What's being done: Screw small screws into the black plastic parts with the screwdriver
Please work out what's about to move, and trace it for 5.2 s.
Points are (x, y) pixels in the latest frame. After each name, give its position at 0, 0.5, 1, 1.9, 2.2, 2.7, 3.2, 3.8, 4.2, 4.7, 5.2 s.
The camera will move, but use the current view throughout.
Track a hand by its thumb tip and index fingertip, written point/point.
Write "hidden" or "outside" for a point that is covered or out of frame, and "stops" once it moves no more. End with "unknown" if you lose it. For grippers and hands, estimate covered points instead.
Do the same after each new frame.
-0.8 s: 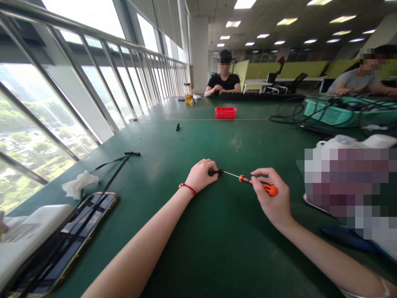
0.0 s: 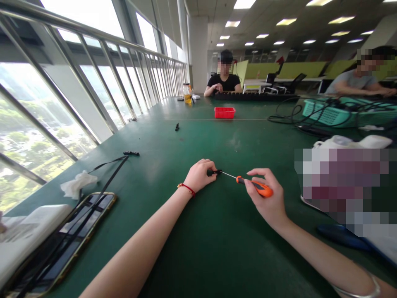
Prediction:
orange and black screwdriver: (247, 182) (248, 177) (248, 181) (246, 184) (250, 186) (230, 167) (230, 170) (230, 171) (230, 170) (232, 166) (231, 167)
small black plastic part: (214, 172) (214, 172) (215, 172) (214, 171) (213, 171) (215, 171) (217, 173) (222, 175) stops
left hand: (214, 174)/(215, 174) (215, 175)/(215, 174) (215, 175)/(215, 174) (214, 174)/(215, 173) (214, 174)/(214, 173) (216, 174)/(217, 172) (222, 175)/(221, 177) (222, 173)/(220, 175) (221, 174)/(219, 176) (222, 172)/(220, 173) (223, 172)/(223, 172)
right hand: (245, 182)/(249, 178) (249, 180)/(258, 174) (247, 184)/(256, 172) (244, 186)/(242, 184) (250, 189)/(245, 188) (224, 174)/(224, 171) (225, 177)/(225, 175) (225, 177)/(225, 175) (225, 177)/(225, 176) (227, 172)/(226, 172) (227, 172)/(226, 173)

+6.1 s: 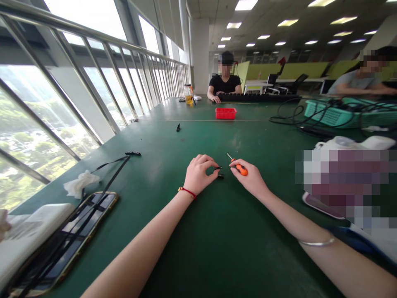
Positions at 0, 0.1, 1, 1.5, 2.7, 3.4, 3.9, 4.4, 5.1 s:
orange and black screwdriver: (237, 166) (237, 166) (236, 166) (236, 166) (235, 167) (236, 167) (236, 167) (228, 172) (234, 167)
small black plastic part: (220, 175) (219, 174) (205, 168) (149, 171) (150, 172) (149, 172) (150, 172) (208, 179) (221, 175)
left hand: (217, 169)/(218, 169) (216, 168)/(216, 168) (204, 173)/(204, 173) (147, 172)/(145, 172) (149, 170)/(145, 172) (147, 173)/(149, 171) (147, 172)/(149, 167) (209, 181)/(214, 172) (222, 177)/(225, 172)
right hand: (233, 170)/(231, 169) (233, 170)/(231, 169) (233, 172)/(229, 170) (232, 173)/(229, 170) (232, 173)/(229, 171) (232, 173)/(229, 171) (232, 173)/(229, 171) (225, 180)/(222, 177) (231, 172)/(229, 168)

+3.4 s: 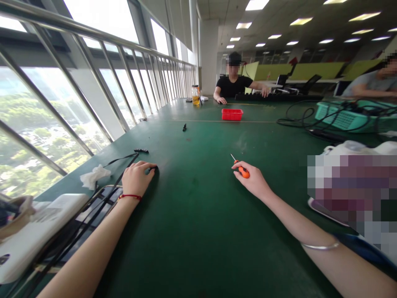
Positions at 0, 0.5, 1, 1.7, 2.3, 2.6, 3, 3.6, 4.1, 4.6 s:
orange and black screwdriver: (240, 167) (240, 167) (232, 172) (239, 167) (247, 165) (278, 184) (289, 181) (241, 154) (236, 155) (236, 155)
small black plastic part: (156, 169) (157, 169) (212, 178) (225, 175) (224, 175) (230, 176) (227, 175) (223, 174) stops
left hand: (154, 170)/(156, 167) (154, 168)/(156, 164) (213, 180)/(218, 172) (226, 177)/(229, 172) (226, 177)/(228, 175) (227, 176)/(232, 177) (227, 176)/(232, 176) (224, 177)/(224, 176) stops
right hand: (236, 173)/(233, 171) (236, 173)/(233, 171) (228, 180)/(226, 177) (236, 172)/(233, 168) (246, 168)/(246, 165) (275, 194)/(272, 186) (283, 191)/(282, 183) (239, 140)/(245, 148) (236, 143)/(242, 151) (235, 143)/(240, 151)

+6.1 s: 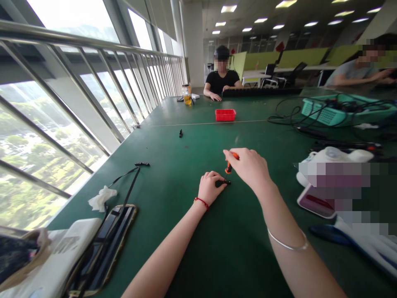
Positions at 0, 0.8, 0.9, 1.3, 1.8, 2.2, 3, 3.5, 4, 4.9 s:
right hand: (226, 152)/(230, 164) (226, 150)/(231, 161) (227, 154)/(229, 155) (225, 149)/(230, 158) (227, 153)/(230, 158) (228, 158)/(229, 159) (232, 157)/(233, 156) (233, 157)/(235, 156) (224, 159)/(229, 160) (227, 152)/(232, 160)

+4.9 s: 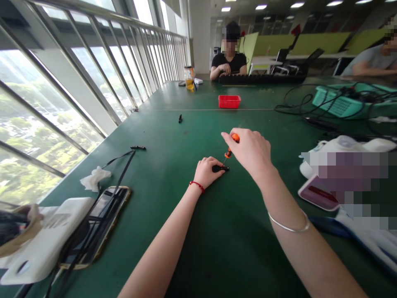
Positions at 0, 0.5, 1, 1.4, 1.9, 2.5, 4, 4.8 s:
orange and black screwdriver: (230, 151) (229, 153) (228, 153) (229, 152) (232, 150) (227, 152) (229, 151) (239, 150)
left hand: (224, 172)/(223, 168) (221, 282)/(215, 297) outside (223, 173)/(220, 169) stops
right hand: (226, 135)/(232, 145) (227, 141)/(231, 146) (227, 143)/(229, 139) (228, 143)/(230, 142) (230, 135)/(235, 146) (225, 144)/(228, 141) (226, 145)/(229, 141) (239, 137)/(240, 144)

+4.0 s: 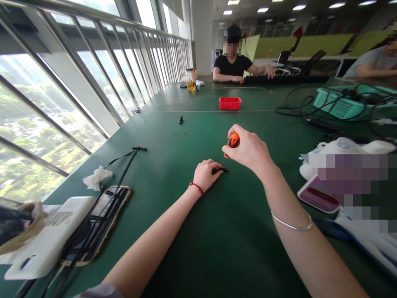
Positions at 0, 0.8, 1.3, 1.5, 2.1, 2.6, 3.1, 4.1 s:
orange and black screwdriver: (228, 152) (238, 151) (236, 152) (238, 153) stops
right hand: (226, 146)/(229, 142) (238, 138)/(240, 145) (235, 143)/(239, 144) (237, 138)/(241, 148) (244, 141)/(245, 147) (242, 141)/(243, 147) (244, 142)/(244, 147) (240, 139)/(242, 148)

